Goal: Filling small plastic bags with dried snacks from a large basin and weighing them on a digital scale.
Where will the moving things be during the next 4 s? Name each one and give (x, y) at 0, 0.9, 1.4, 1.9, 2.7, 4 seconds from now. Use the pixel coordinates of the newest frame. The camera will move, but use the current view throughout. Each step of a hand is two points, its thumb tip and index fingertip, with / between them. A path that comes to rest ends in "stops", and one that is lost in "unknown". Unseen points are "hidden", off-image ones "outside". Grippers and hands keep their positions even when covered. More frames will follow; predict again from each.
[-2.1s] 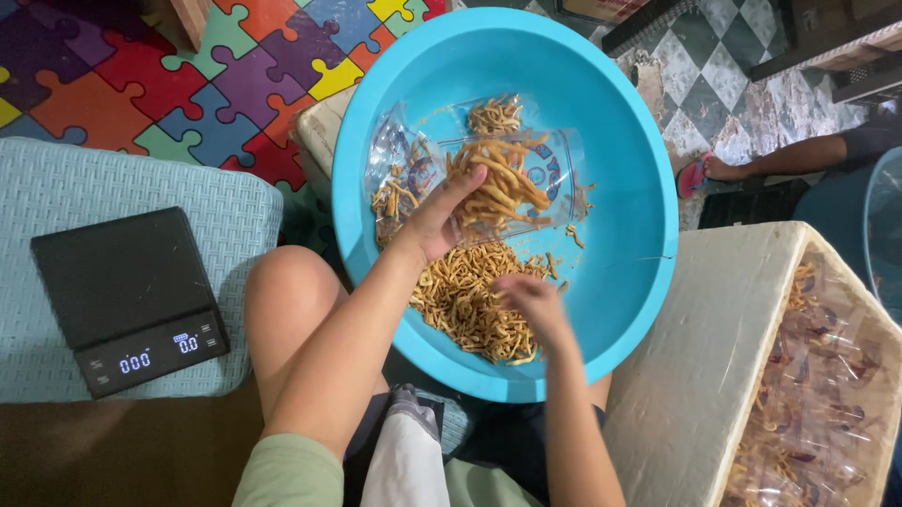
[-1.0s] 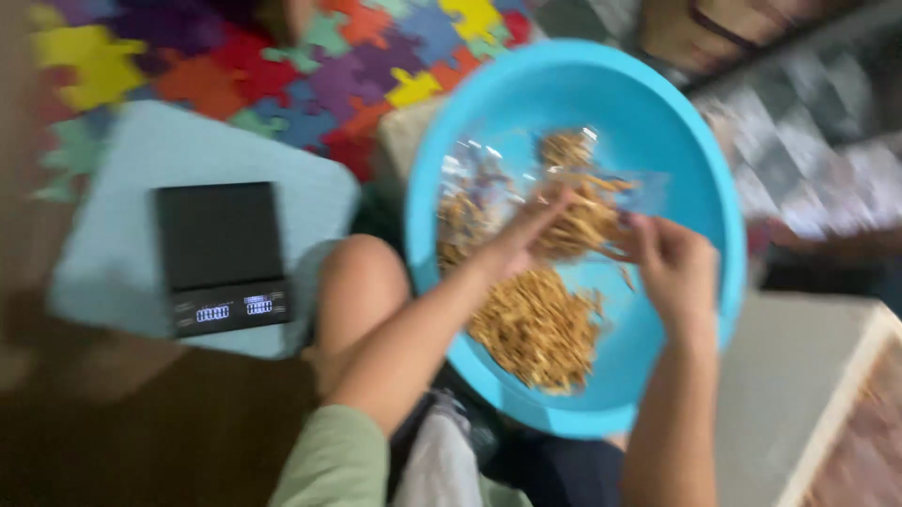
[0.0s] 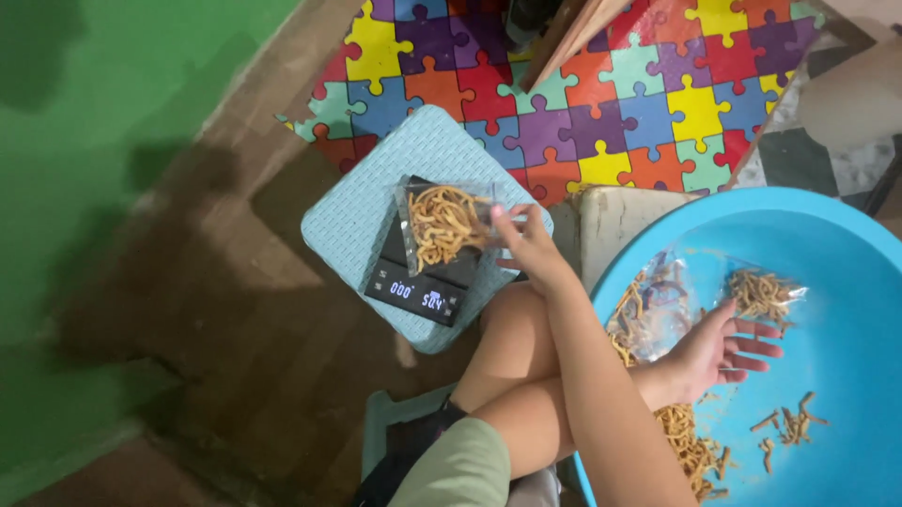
clear bag of snack sticks: (443, 224) (444, 224) (862, 367) (830, 380) (872, 392) (865, 428)
left hand: (732, 300)/(776, 333) (737, 296)/(778, 325) (735, 271)/(832, 322) (818, 368)/(832, 374) (852, 387)/(856, 392) (829, 428)/(828, 405)
right hand: (498, 212)/(509, 215) (482, 225)/(479, 247) outside outside (631, 399)/(633, 399) outside

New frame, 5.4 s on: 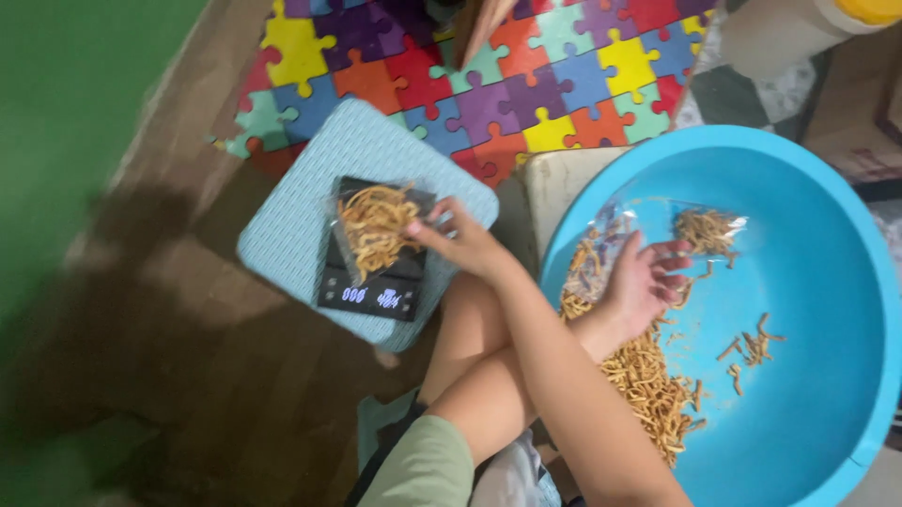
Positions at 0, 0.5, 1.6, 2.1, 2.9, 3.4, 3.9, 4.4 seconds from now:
clear bag of snack sticks: (376, 228) (560, 194) outside outside outside hidden hidden hidden
clear bag of snack sticks: (708, 231) (708, 231) (708, 231) (708, 231) (708, 231) (708, 231) (707, 249) (739, 337)
left hand: (636, 228)/(683, 241) (694, 284)/(698, 296) (630, 297)/(629, 298) (605, 286)/(607, 285) (642, 299)/(637, 297) (667, 275)/(669, 272) (652, 267)/(657, 267) (696, 327)/(687, 307)
right hand: (408, 228)/(429, 218) (573, 234)/(564, 239) outside outside outside (725, 315)/(738, 290) (720, 252)/(707, 269) (805, 379)/(794, 370)

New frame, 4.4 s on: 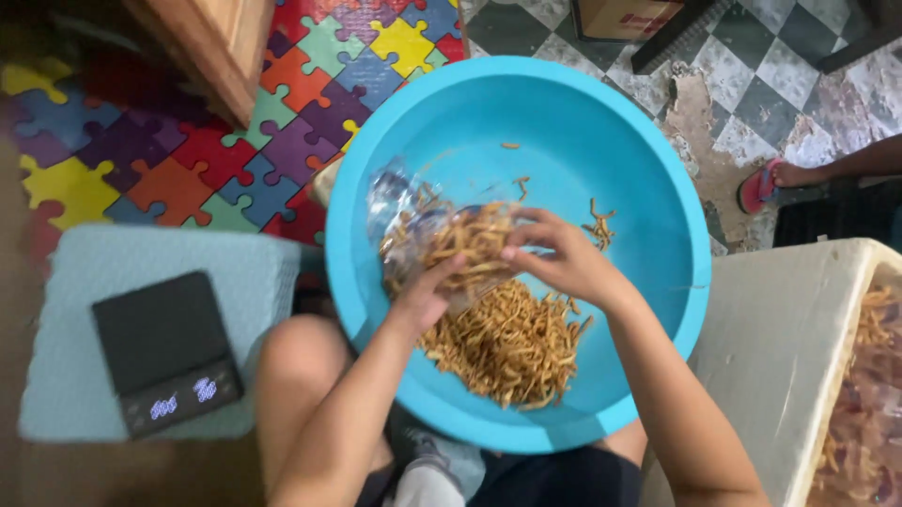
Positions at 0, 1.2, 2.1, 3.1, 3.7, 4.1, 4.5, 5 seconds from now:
clear bag of snack sticks: (471, 245) (152, 339) (193, 285) (473, 228) (475, 228) (476, 232) (486, 228) (494, 251)
handful of snack sticks: hidden hidden hidden hidden hidden hidden (502, 327) (653, 211)
left hand: (459, 253)/(465, 237) (398, 228)/(435, 221) (379, 221)/(427, 220) (432, 254)/(445, 226) (434, 251)/(450, 227) (438, 250)/(454, 226) (453, 256)/(465, 231) (471, 277)/(486, 233)
right hand: (505, 254)/(505, 250) (186, 285)/(224, 267) (174, 285)/(212, 305) (435, 350)/(429, 331) (465, 368)/(441, 346) (460, 366)/(460, 359) (486, 333)/(483, 321) (672, 203)/(647, 171)

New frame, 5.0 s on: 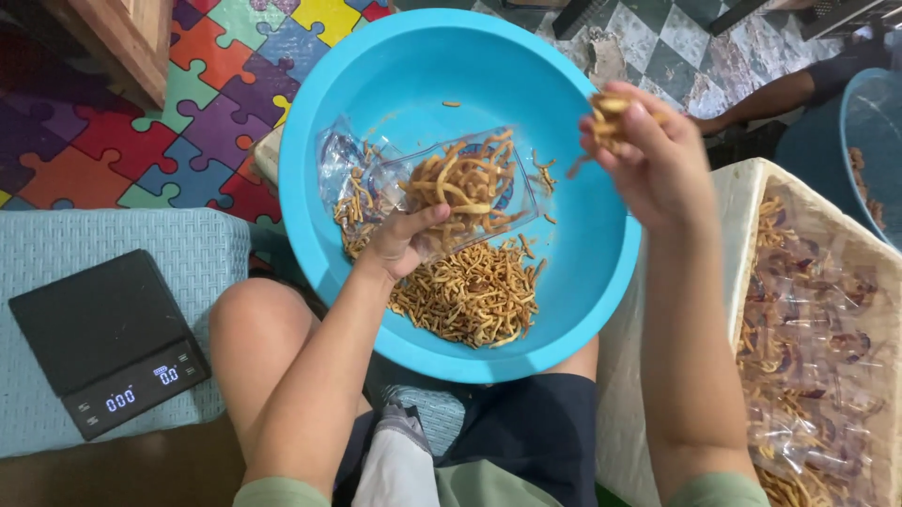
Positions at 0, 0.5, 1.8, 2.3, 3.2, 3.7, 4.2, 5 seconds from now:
clear bag of snack sticks: (462, 186) (462, 200) (439, 177) (80, 291) (73, 332) (69, 332) (64, 331) (475, 232)
left hand: (444, 212)/(450, 173) (448, 210)/(459, 174) (428, 201)/(444, 157) (347, 173)/(392, 159) (325, 185)/(356, 175) (331, 183)/(358, 176) (323, 176)/(358, 173) (435, 227)/(453, 204)
right hand: (628, 110)/(604, 86) (506, 190)/(484, 151) (492, 192)/(493, 174) (133, 249)/(145, 255) (109, 309)/(160, 265) (113, 332)/(157, 285) (83, 282)/(92, 296) (569, 215)/(566, 219)

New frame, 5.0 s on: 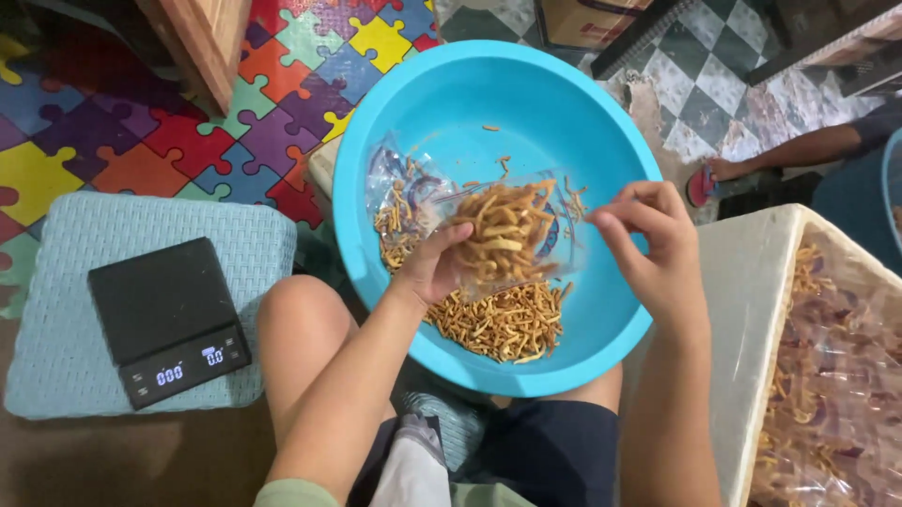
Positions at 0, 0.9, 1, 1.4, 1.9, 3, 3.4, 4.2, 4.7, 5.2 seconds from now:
clear bag of snack sticks: (506, 232) (506, 233) (506, 233) (500, 242) (497, 234) (153, 298) (139, 285) (136, 278) (259, 217) (649, 319)
pinch of long snack sticks: hidden (620, 183) (646, 184) hidden hidden hidden hidden hidden hidden hidden
left hand: (469, 225)/(486, 207) (470, 222)/(501, 209) (470, 222)/(499, 209) (475, 227)/(508, 214) (462, 223)/(495, 212) (410, 180)/(432, 173) (433, 186)/(450, 183) (436, 193)/(451, 189) (434, 187)/(466, 202) (607, 329)/(617, 297)
right hand: (597, 212)/(593, 217) (645, 170)/(654, 162) (669, 169)/(687, 162) (533, 217)/(534, 198) (650, 203)/(658, 184) (170, 263)/(183, 270) (146, 265)/(199, 238) (154, 253)/(198, 250) (318, 213)/(303, 209) (711, 354)/(705, 363)

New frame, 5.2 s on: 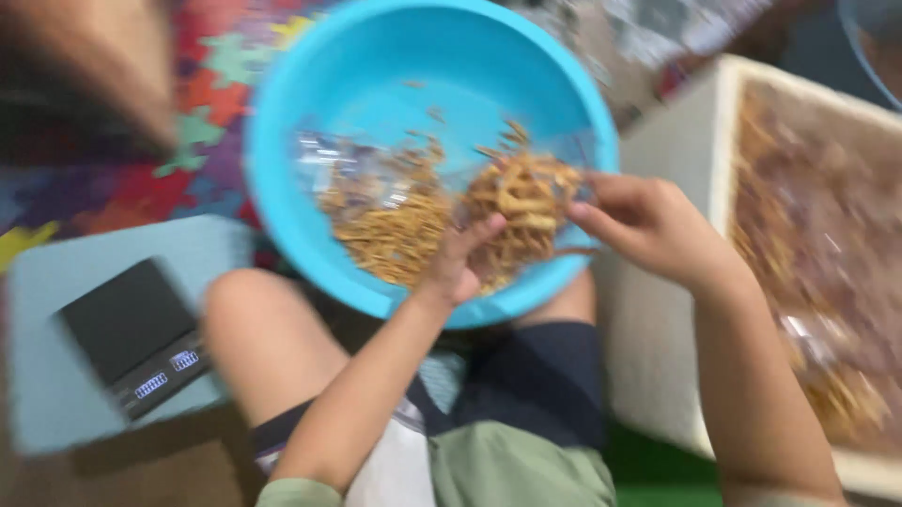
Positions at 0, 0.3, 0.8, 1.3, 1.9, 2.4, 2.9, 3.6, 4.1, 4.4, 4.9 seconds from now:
clear bag of snack sticks: (521, 201) (676, 219) outside (823, 395) hidden hidden hidden hidden hidden hidden hidden
bunch of empty clear plastic bags: (352, 173) (352, 173) (352, 173) (352, 173) (344, 177) (347, 196) (347, 179) (294, 128) (294, 131) (295, 136) (376, 180)
left hand: (498, 226)/(511, 195) (641, 238)/(640, 186) (496, 221)/(495, 202) (431, 200)/(433, 185) (312, 148)/(314, 132) (294, 130)/(293, 110) (342, 164)/(324, 102) (273, 100)/(265, 88) (273, 92)/(267, 90) (271, 93)/(264, 93) (347, 148)/(342, 140)
right hand: (581, 215)/(586, 227) (739, 246)/(732, 262) outside (835, 416)/(839, 398) (683, 242)/(681, 219) (368, 180)/(381, 159) (368, 152)/(371, 151) (313, 164)/(326, 125) (292, 186)/(321, 146) (315, 187)/(314, 180) (370, 123)/(369, 112)

